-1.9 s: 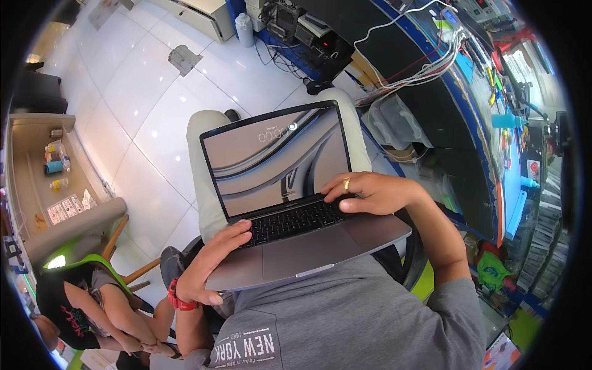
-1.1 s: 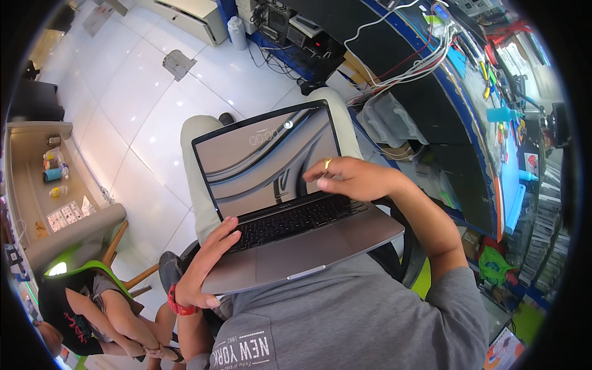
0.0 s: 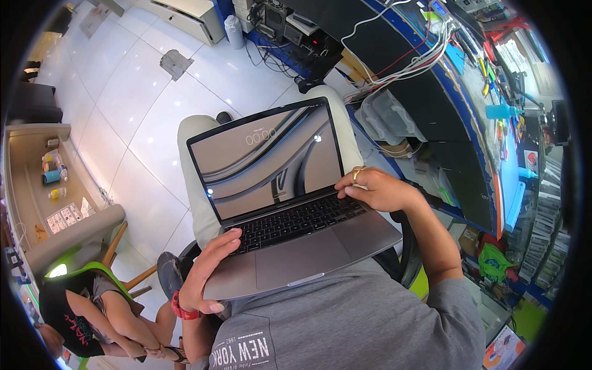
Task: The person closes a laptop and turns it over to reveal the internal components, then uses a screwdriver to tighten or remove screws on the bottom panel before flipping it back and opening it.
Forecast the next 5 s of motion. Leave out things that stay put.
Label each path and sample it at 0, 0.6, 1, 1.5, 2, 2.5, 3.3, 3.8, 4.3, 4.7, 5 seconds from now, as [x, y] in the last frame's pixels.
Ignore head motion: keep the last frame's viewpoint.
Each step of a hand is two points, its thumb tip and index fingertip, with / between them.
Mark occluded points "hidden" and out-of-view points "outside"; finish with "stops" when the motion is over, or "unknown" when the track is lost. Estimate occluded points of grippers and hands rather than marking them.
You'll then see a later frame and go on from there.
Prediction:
grey laptop: [279, 205] [276, 206] [283, 197] [270, 188] [257, 193] [241, 204] [254, 213] [266, 202] [270, 209] stops
right hand: [346, 190]/[338, 188] [346, 190]/[339, 190] [355, 179]/[349, 179] [342, 161]/[336, 164] [327, 156]/[323, 160] [318, 160]/[315, 163] [293, 236]/[293, 222] [313, 167]/[313, 169] [331, 193]/[324, 193] stops

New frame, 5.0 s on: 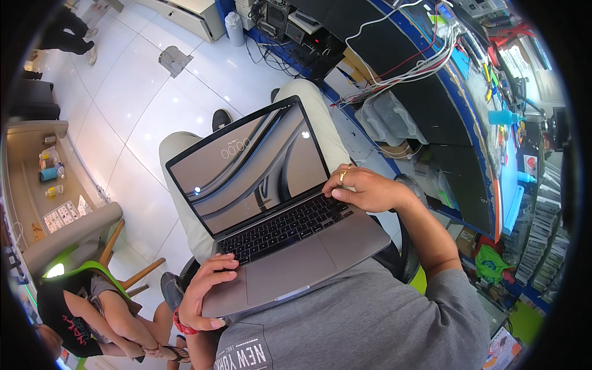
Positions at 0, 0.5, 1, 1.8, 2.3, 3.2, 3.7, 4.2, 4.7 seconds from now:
grey laptop: [270, 209] [275, 193] [278, 174] [282, 174] [280, 183] [275, 180] [265, 173] [271, 165] [293, 173]
left hand: [222, 327]/[235, 275] [185, 297]/[211, 258] [170, 249]/[195, 226] [173, 237]/[204, 224] [193, 273]/[220, 256] [189, 260]/[219, 248] [170, 151]/[190, 140] [193, 131]/[196, 135] [225, 124]/[222, 124]
right hand: [333, 194]/[325, 192] [336, 162]/[328, 160] [371, 150]/[371, 146] [382, 154]/[378, 152] [382, 153]/[379, 151] [408, 186]/[409, 164] [342, 122]/[337, 96] [316, 108]/[314, 96] [333, 127]/[338, 116]

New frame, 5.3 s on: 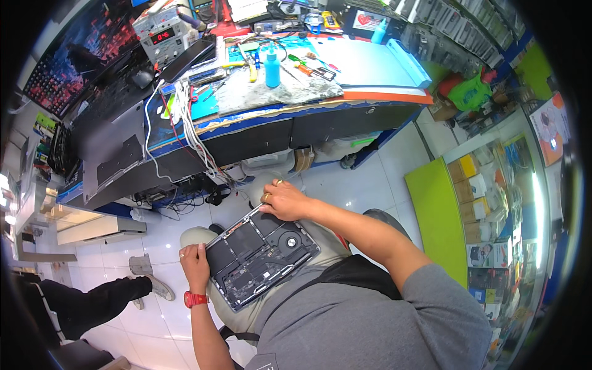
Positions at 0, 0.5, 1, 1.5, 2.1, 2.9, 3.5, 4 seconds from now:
grey laptop: [259, 257] [259, 248] [249, 251] [249, 253] [249, 254] [241, 263] [243, 265] [247, 264]
left hand: [203, 245]/[203, 249] [204, 245]/[208, 248] [194, 264]/[199, 265] [194, 265]/[200, 266] [193, 264]/[198, 265] [192, 280]/[197, 278] [194, 278]/[198, 275] [192, 265]/[200, 263]
right hand: [261, 210]/[267, 203] [261, 191]/[264, 190] [237, 193]/[239, 191] [234, 195]/[237, 192] [234, 195]/[240, 191] [219, 207]/[225, 203] [223, 220]/[231, 215] [234, 216]/[241, 210]

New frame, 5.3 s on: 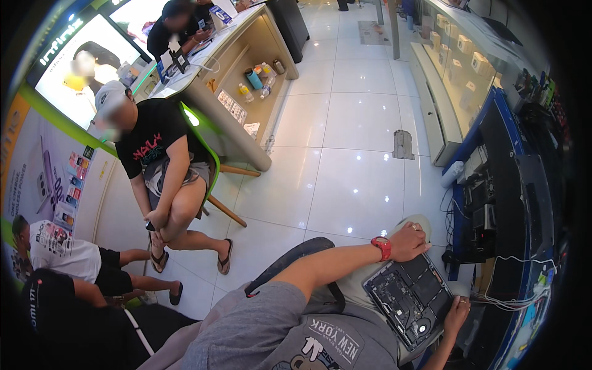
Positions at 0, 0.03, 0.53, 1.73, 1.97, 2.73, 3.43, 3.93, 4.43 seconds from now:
left hand: [427, 248]/[419, 249] [427, 248]/[419, 248] [429, 249]/[419, 251] [428, 247]/[418, 248] [428, 246]/[420, 248] [427, 247]/[418, 250] [424, 248]/[416, 247] [432, 247]/[423, 252] [439, 251]/[429, 257]
right hand: [459, 297]/[457, 300] [459, 296]/[457, 300] [459, 298]/[457, 300] [459, 297]/[458, 299] [460, 296]/[458, 299] [459, 297]/[458, 300] [456, 299]/[452, 301] outside unknown

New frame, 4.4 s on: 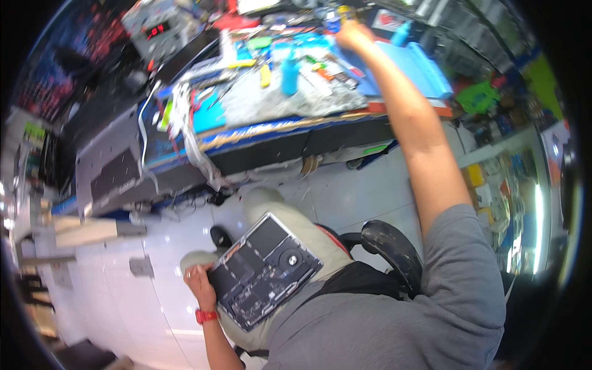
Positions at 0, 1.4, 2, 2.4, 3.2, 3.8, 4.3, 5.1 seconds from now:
right hand: [342, 33]/[351, 32] [360, 27]/[366, 30] [368, 28]/[371, 30] [356, 37]/[362, 39] [358, 36]/[362, 36] [391, 57]/[390, 52] [262, 276]/[261, 274] [257, 280]/[255, 281]

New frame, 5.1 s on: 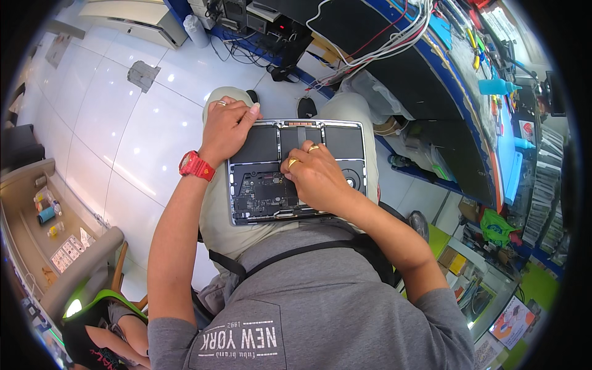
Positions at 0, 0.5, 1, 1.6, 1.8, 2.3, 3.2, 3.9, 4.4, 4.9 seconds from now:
grey laptop: [294, 172] [295, 172] [294, 173] [288, 169] [285, 167] stops
green-handled screwdriver: [490, 90] [490, 90] [490, 90] [490, 90] [490, 90] [489, 90] [520, 115] [512, 118] stops
left hand: [256, 107]/[256, 118] [256, 107]/[256, 119] [254, 107]/[255, 120] [236, 106]/[241, 118] [232, 106]/[238, 118] stops
right hand: [292, 174]/[288, 173] [292, 174]/[289, 173] [290, 173]/[287, 169] [480, 137]/[479, 136] [499, 128]/[498, 127] [493, 99]/[493, 95] [525, 113]/[523, 112] [511, 109]/[516, 117] stops

